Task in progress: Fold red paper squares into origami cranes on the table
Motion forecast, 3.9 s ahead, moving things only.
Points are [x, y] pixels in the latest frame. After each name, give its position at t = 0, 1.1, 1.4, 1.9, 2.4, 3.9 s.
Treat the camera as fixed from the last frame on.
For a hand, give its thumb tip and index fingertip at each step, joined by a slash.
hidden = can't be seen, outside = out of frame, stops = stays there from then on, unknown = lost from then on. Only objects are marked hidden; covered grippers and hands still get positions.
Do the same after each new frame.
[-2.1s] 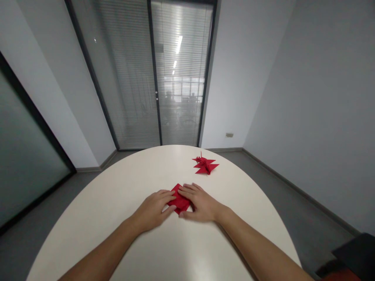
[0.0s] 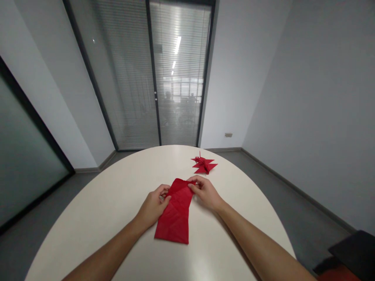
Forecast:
red paper square: [176, 211] [185, 220] [182, 216] [183, 209] [177, 196] [180, 188]
left hand: [171, 196]/[174, 190] [177, 206]/[178, 203] [174, 201]/[174, 200] [175, 197]/[170, 197] [166, 192]/[162, 192] [169, 193]/[172, 195]
right hand: [188, 184]/[187, 184] [192, 184]/[188, 186] [187, 187]/[185, 176] [183, 192]/[181, 180] [186, 194]/[184, 185] [190, 185]/[187, 187]

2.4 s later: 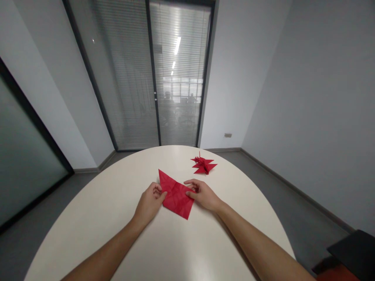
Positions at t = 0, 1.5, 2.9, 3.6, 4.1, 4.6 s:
red paper square: [176, 196] [180, 188] [173, 207] [173, 207] [177, 201] [174, 205]
left hand: [166, 192]/[162, 192] [169, 193]/[172, 195] [166, 195]/[165, 194] [168, 192]/[167, 195] [173, 202]/[176, 190] [176, 215]/[179, 193]
right hand: [185, 194]/[183, 185] [189, 185]/[187, 187] [189, 190]/[184, 190] [191, 191]/[184, 190] [189, 191]/[185, 190] [178, 209]/[173, 190]

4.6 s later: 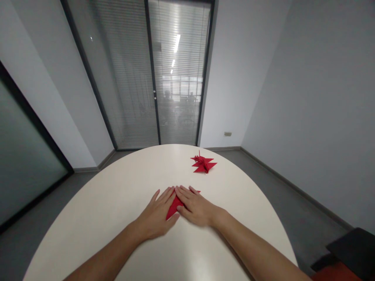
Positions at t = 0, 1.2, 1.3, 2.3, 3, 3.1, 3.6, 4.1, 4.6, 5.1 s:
left hand: [176, 214]/[180, 192] [174, 210]/[175, 189] [174, 210]/[176, 190] [177, 210]/[174, 189] [177, 211]/[175, 190] [177, 212]/[175, 192] [176, 214]/[177, 196] [176, 224]/[180, 199] [175, 222]/[170, 217] [171, 217]/[167, 222]
right hand: [178, 208]/[174, 189] [176, 221]/[179, 196] [176, 221]/[179, 197] [174, 211]/[185, 188] [174, 216]/[175, 188] [174, 215]/[175, 188] [177, 211]/[175, 189] [178, 213]/[175, 190] [179, 213]/[176, 190] [177, 209]/[178, 187]

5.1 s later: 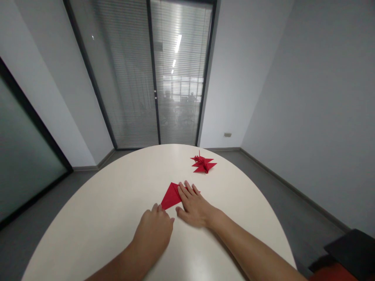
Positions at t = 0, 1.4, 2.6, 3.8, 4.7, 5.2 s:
left hand: [170, 218]/[166, 222] [171, 205]/[175, 190] [170, 201]/[177, 190] [165, 194]/[172, 187] [162, 190]/[170, 188] [166, 194]/[171, 186]
right hand: [177, 209]/[177, 187] [178, 210]/[181, 188] [182, 200]/[179, 194] [186, 198]/[178, 188] [184, 203]/[172, 191] [178, 212]/[172, 191]

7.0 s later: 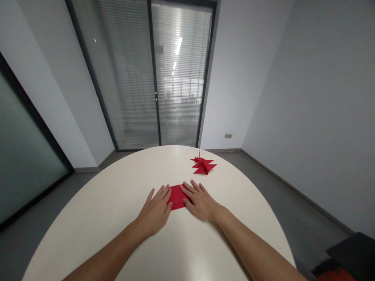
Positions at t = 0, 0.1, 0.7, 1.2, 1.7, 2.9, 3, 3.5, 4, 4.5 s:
left hand: [170, 203]/[173, 190] [168, 202]/[170, 190] [175, 206]/[180, 193] [173, 203]/[176, 192] [172, 202]/[178, 192] [169, 206]/[177, 195] [169, 206]/[177, 195] [170, 207]/[179, 197] [173, 206]/[178, 201] [170, 202]/[176, 197]
right hand: [184, 200]/[180, 186] [184, 200]/[181, 186] [184, 200]/[181, 186] [183, 201]/[178, 188] [181, 202]/[179, 187] [193, 207]/[192, 210] [193, 206]/[194, 211] [188, 209]/[181, 201] [187, 200]/[182, 199] [188, 194]/[182, 186]

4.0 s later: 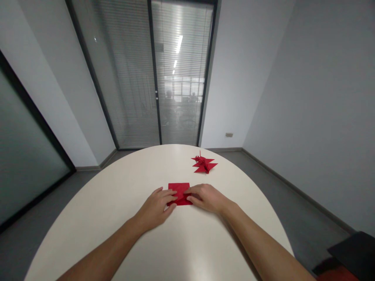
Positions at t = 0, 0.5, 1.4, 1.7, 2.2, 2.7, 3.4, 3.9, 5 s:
left hand: [174, 204]/[180, 199] [172, 200]/[177, 195] [172, 204]/[182, 199] [170, 205]/[183, 201] [171, 208]/[183, 199] [177, 204]/[179, 195] [176, 202]/[176, 201] [171, 197]/[175, 195] [164, 194]/[172, 190]
right hand: [189, 198]/[183, 197] [190, 192]/[184, 185] [184, 195]/[182, 194] [182, 200]/[180, 194] [184, 211]/[177, 195] [182, 206]/[178, 196] [184, 202]/[184, 204] [185, 199]/[184, 202] [186, 202]/[179, 202]

